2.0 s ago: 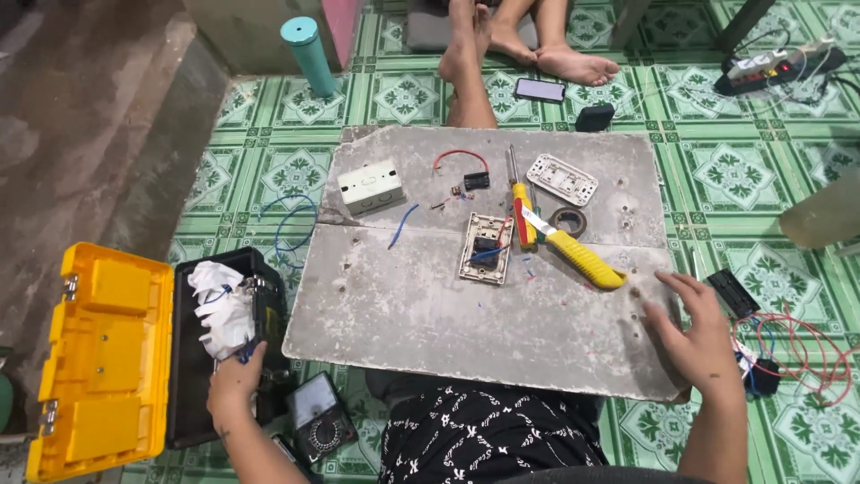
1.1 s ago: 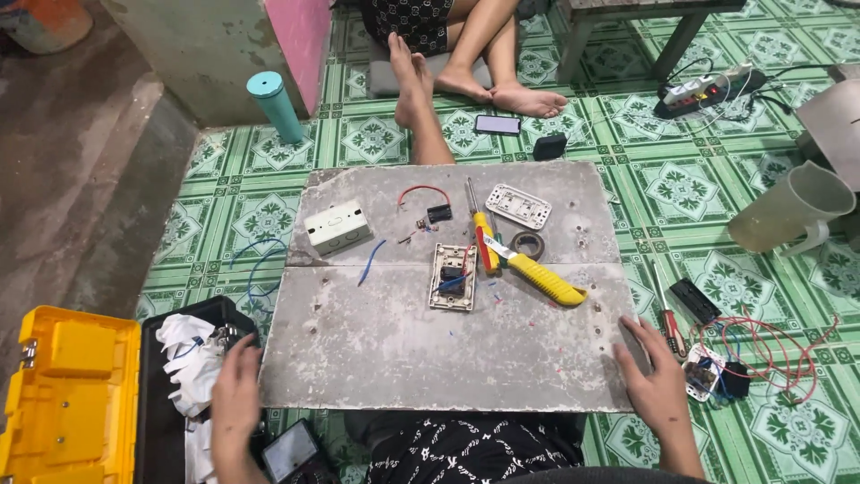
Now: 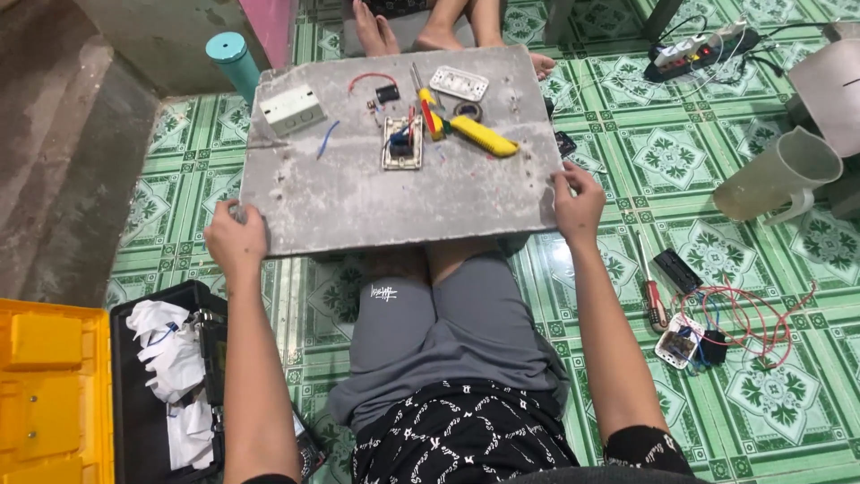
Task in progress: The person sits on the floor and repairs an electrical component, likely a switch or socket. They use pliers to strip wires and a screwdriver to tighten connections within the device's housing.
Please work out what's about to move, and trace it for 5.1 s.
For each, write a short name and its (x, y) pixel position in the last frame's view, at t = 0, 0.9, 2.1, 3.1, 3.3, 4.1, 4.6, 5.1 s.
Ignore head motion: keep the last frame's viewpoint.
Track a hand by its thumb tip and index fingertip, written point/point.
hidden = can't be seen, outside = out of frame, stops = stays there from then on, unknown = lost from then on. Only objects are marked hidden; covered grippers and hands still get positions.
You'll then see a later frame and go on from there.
gray tabletop board: (400, 148) (392, 133) (401, 141) (414, 181) stops
switch plate with red and blue wires: (402, 142) (402, 142) (402, 142) (402, 142) (402, 142) (382, 98) (387, 94) (387, 102)
left hand: (247, 209)/(238, 204) (230, 223)/(224, 217) (244, 176)/(240, 168) (270, 157)/(260, 164) (341, 125)/(337, 119) (383, 89)/(386, 90) (383, 98)/(385, 96) (385, 103)/(386, 97)
right hand: (556, 177)/(552, 175) (570, 186)/(562, 186) (538, 162)/(537, 141) (531, 168)/(531, 145) (509, 141)/(512, 119) (415, 80)/(404, 76) (394, 91)/(391, 92) (394, 100)/(393, 100)

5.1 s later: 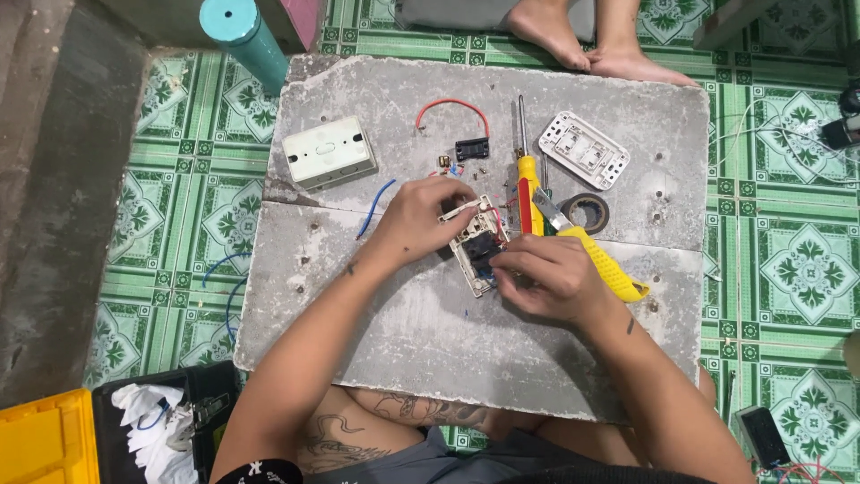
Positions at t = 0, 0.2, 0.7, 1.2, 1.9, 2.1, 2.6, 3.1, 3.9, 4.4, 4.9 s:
switch plate with red and blue wires: (478, 247) (479, 254) (488, 284) (473, 254) (492, 237) stops
left hand: (469, 212)/(472, 198) (457, 222)/(475, 185) (453, 271)/(456, 263) (445, 229)/(448, 220) (449, 227)/(452, 219) (454, 223)/(458, 215) (451, 232)/(470, 208) (479, 236)/(488, 230) (481, 241)/(489, 236) stops
right hand: (494, 268)/(493, 263) (504, 269)/(505, 263) (508, 268)/(511, 266) (506, 237)/(506, 231) (523, 216)/(516, 210) (520, 222)/(516, 215) (518, 230)/(512, 223) (510, 241)/(504, 231) (502, 241)/(500, 234) stops

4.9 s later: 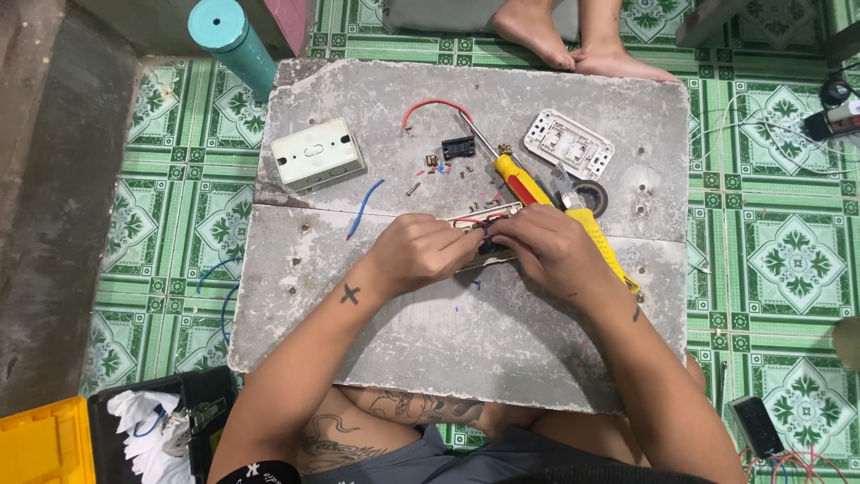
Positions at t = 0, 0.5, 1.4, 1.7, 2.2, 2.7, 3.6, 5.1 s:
left hand: (471, 236)/(476, 235) (474, 230)/(476, 227) (475, 232)/(482, 233) (478, 233)/(477, 225) (491, 246)/(495, 216) (477, 224)/(484, 219) (491, 244)/(493, 240) (499, 249)/(493, 237)
right hand: (497, 233)/(488, 227) (498, 231)/(491, 223) (500, 233)/(490, 227) (502, 231)/(492, 222) (513, 233)/(504, 229) (517, 232)/(504, 225) (519, 232)/(506, 225) (520, 234)/(523, 218)

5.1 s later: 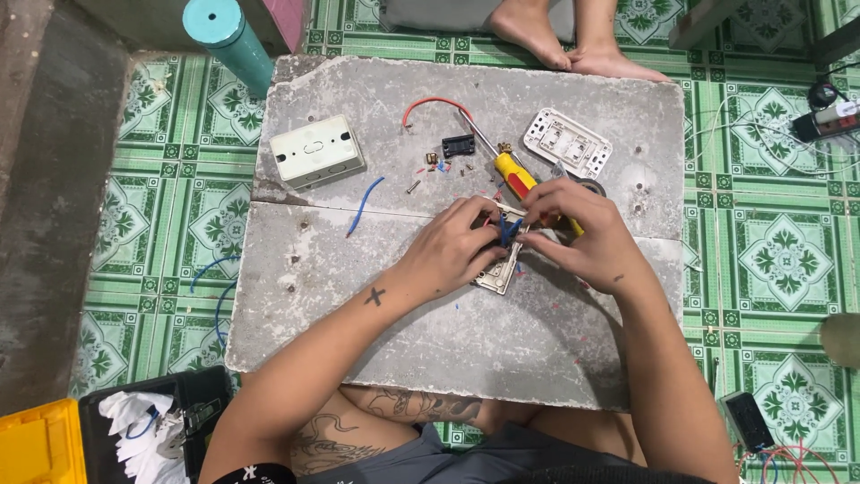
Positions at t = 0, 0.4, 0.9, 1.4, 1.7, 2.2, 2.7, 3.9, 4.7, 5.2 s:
right hand: (521, 235)/(525, 220) (509, 244)/(509, 226) (512, 243)/(520, 236) (517, 244)/(527, 242) (516, 244)/(524, 242) (513, 245)/(512, 241) stops

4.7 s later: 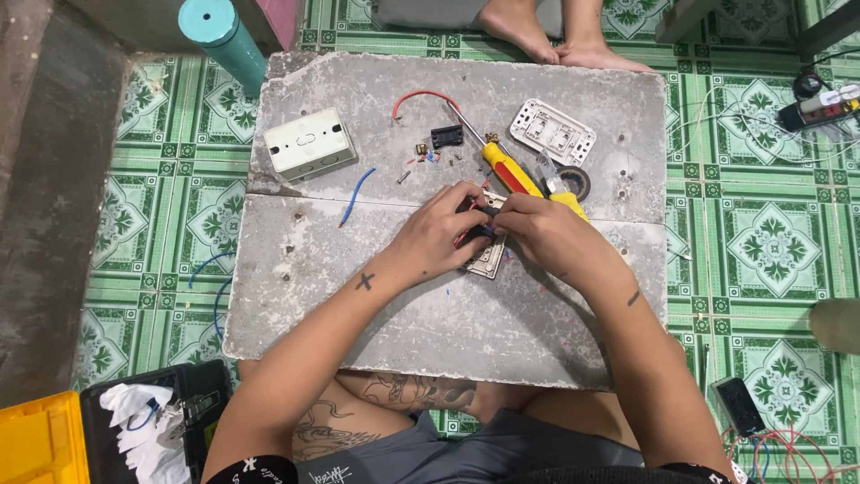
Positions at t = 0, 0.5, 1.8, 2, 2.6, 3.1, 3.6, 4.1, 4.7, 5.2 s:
left hand: (481, 242)/(485, 226) (486, 233)/(483, 228) (486, 230)/(485, 229) (488, 226)/(485, 224) (475, 236)/(482, 220) (470, 227)/(481, 220) (473, 236)/(477, 222) (470, 253)/(472, 229) (471, 266)/(473, 232) (475, 246)/(473, 231)
right hand: (506, 233)/(495, 227) (501, 229)/(492, 225) (508, 233)/(492, 227) (504, 229)/(490, 225) (490, 239)/(484, 232) (491, 243)/(485, 233) (499, 249)/(487, 229) (476, 179)/(475, 173) (454, 161)/(459, 159) (520, 183)/(521, 174)

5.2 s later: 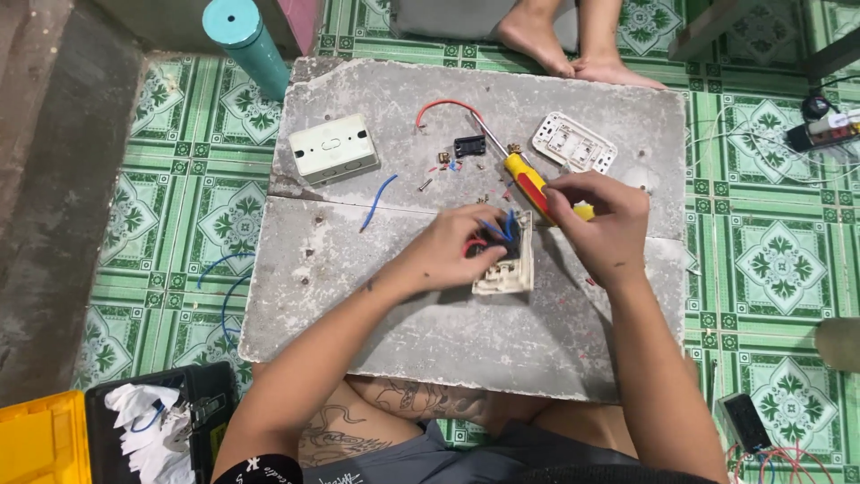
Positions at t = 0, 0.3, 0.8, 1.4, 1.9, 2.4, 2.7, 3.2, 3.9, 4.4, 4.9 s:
switch plate with red and blue wires: (504, 251) (502, 235) (502, 221) (506, 222) (507, 222) (508, 221) (507, 225) (506, 230) (507, 226) (500, 217) (479, 197)
yellow utility knife: (587, 219) (587, 219) (587, 219) (587, 219) (587, 219) (587, 219) (587, 219) (587, 219) (587, 219) (587, 219) (591, 257)
left hand: (497, 254)/(495, 239) (494, 238)/(493, 223) (495, 219)/(485, 202) (499, 217)/(502, 166) (499, 218)/(505, 174) (509, 243)/(509, 179) (504, 241)/(511, 188) (506, 236)/(510, 195) (509, 236)/(509, 187) (500, 223)/(492, 177) (480, 196)/(469, 159)
right hand: (545, 194)/(548, 186) (532, 204)/(531, 194) (543, 208)/(542, 199) (533, 210)/(536, 206) (517, 222)/(519, 221) (519, 217)/(521, 214) (518, 220)/(518, 215) (517, 223)/(512, 223) (515, 231)/(508, 222) (582, 191)/(563, 183) (564, 209)/(562, 198)

